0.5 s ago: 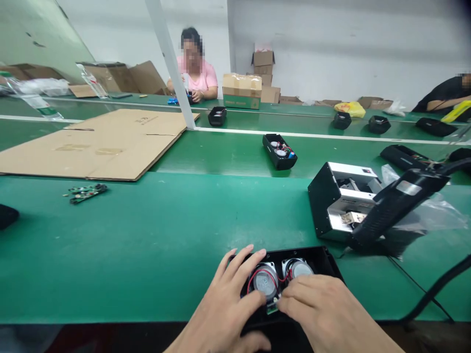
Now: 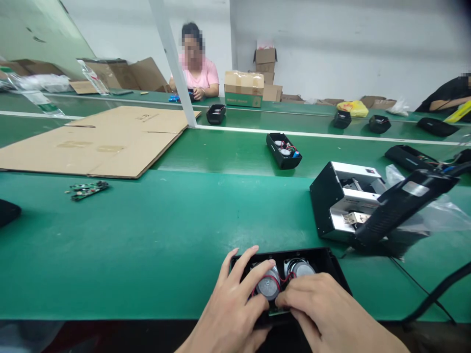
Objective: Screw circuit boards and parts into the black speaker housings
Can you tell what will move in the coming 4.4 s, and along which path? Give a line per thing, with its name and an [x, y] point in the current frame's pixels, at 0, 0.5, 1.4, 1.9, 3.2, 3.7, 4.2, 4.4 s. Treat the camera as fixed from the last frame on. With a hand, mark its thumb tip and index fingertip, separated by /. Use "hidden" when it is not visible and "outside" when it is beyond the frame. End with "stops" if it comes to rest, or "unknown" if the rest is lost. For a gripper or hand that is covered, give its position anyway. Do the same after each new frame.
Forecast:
black speaker housing: [286, 286] [289, 268] [271, 262] [270, 258] [291, 283] [288, 280] stops
narrow green circuit board: [278, 312] hidden hidden hidden [286, 303] stops
black electric screwdriver: [397, 208] [397, 208] [397, 208] [397, 208] [397, 208] [396, 216] outside outside
left hand: [264, 317]/[265, 309] [267, 303]/[268, 287] [272, 293]/[258, 276] [273, 285]/[259, 270] [270, 319]/[260, 304] [270, 317]/[258, 301] [273, 315]/[259, 302] [275, 315]/[260, 300]
right hand: [297, 302]/[278, 316] [289, 306]/[266, 278] [276, 280]/[273, 268] [273, 273]/[277, 262] [420, 224]/[464, 207] [369, 218]/[378, 208] outside [409, 184]/[433, 182]

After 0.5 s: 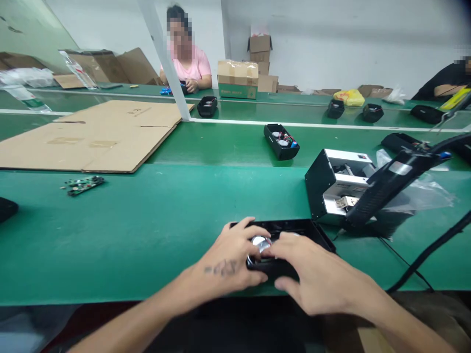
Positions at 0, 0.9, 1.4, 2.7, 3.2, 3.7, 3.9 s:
black speaker housing: [283, 250] [266, 245] [265, 241] [286, 264] stops
black electric screwdriver: [384, 186] [384, 186] [384, 186] [384, 186] [381, 196] outside outside
left hand: [263, 282]/[264, 269] [267, 271]/[253, 258] [268, 265]/[254, 253] [266, 296]/[257, 284] [266, 295]/[255, 282] [269, 293]/[255, 282] [271, 293]/[256, 280]
right hand: [283, 282]/[262, 260] [270, 261]/[268, 250] [268, 256]/[272, 246] [402, 203]/[441, 185] [357, 200]/[366, 191] [455, 175]/outside [392, 165]/[414, 163]

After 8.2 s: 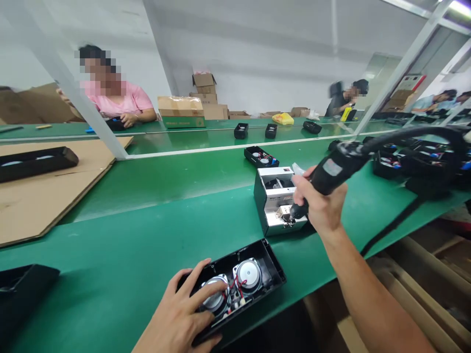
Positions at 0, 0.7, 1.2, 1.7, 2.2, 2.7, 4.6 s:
black speaker housing: [232, 289] [225, 292] [207, 300] [200, 304] [199, 303] [192, 284] [208, 167]
black electric screwdriver: [329, 175] [340, 229] [166, 343] [179, 337] hidden hidden [288, 204]
left hand: [220, 327]/[209, 330] [230, 335]/[214, 332] [229, 340]/[217, 334] [228, 340]/[222, 328] [227, 341]/[219, 333] [208, 305]/[204, 289] [213, 180]/[217, 174]
right hand: [295, 175]/[306, 179] [309, 239]/[315, 228] [188, 342]/[208, 318] [163, 348]/[175, 337] unknown

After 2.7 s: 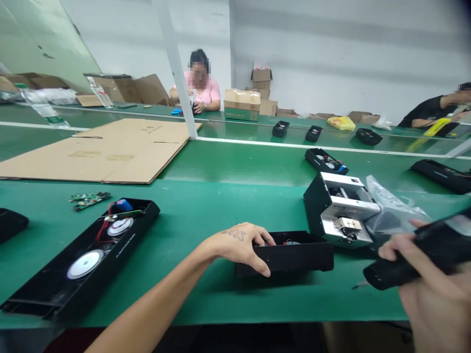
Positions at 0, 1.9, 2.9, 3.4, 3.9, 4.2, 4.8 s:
black speaker housing: [286, 255] [277, 159] [267, 160] stops
black speaker housing: [88, 257] [88, 257] [161, 259] [239, 271] [270, 268] [264, 267] [267, 265]
narrow green circuit board: [124, 215] [124, 215] [124, 215] [124, 215] [124, 215] [250, 246] [261, 280]
left hand: [270, 278]/[264, 264] [273, 171]/[278, 167] [215, 274]/[211, 251] [211, 263]/[210, 251] [247, 283]/[240, 297] [244, 277]/[241, 289] [258, 304]/[258, 283]

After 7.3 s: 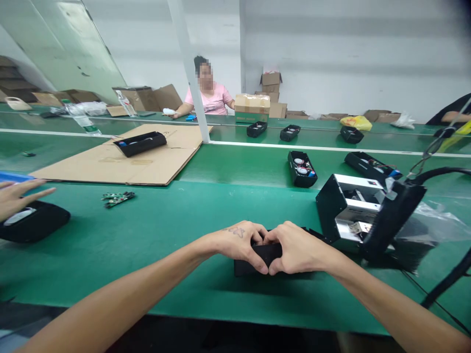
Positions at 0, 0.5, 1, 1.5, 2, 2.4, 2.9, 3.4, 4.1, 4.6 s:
black electric screwdriver: [390, 218] [390, 218] [390, 218] [390, 218] [394, 216] outside [447, 190] [459, 191] outside [441, 229]
black speaker housing: [274, 255] [273, 253] [273, 251] [272, 252] [285, 271] [282, 274] [283, 273] [283, 273] stops
left hand: [269, 278]/[254, 262] [268, 273]/[257, 262] [273, 263]/[255, 258] [272, 265]/[259, 261] [271, 307]/[263, 294] [275, 305]/[263, 295] [277, 306]/[263, 296] [277, 308]/[264, 297] [275, 302]/[263, 296] [275, 302]/[265, 298]
right hand: [270, 276]/[276, 261] [269, 275]/[277, 261] [269, 272]/[281, 257] [285, 246]/[275, 226] [379, 224]/[384, 216] [422, 216]/[431, 209] [381, 199]/[397, 199] unknown

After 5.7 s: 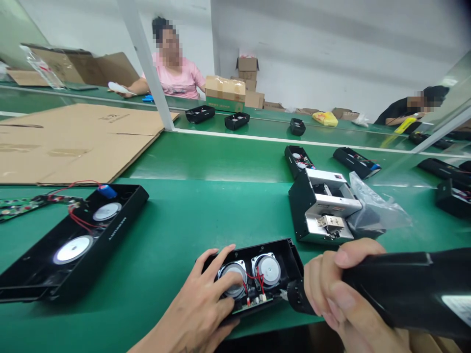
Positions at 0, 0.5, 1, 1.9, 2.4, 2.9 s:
black electric screwdriver: [386, 289] [381, 292] [375, 298] [464, 199] [407, 240] [353, 303]
black speaker housing: [252, 279] [253, 279] [252, 280] [256, 270] stops
left hand: [245, 320]/[231, 311] [244, 322]/[230, 313] [245, 322]/[229, 313] [251, 311]/[237, 301] [250, 309]/[239, 300] [248, 313]/[238, 305]
right hand: [340, 281]/[345, 268] [342, 284]/[345, 273] [329, 286]/[339, 282] [400, 182]/[417, 187] [362, 227]/[369, 224] [332, 301]/[336, 284]

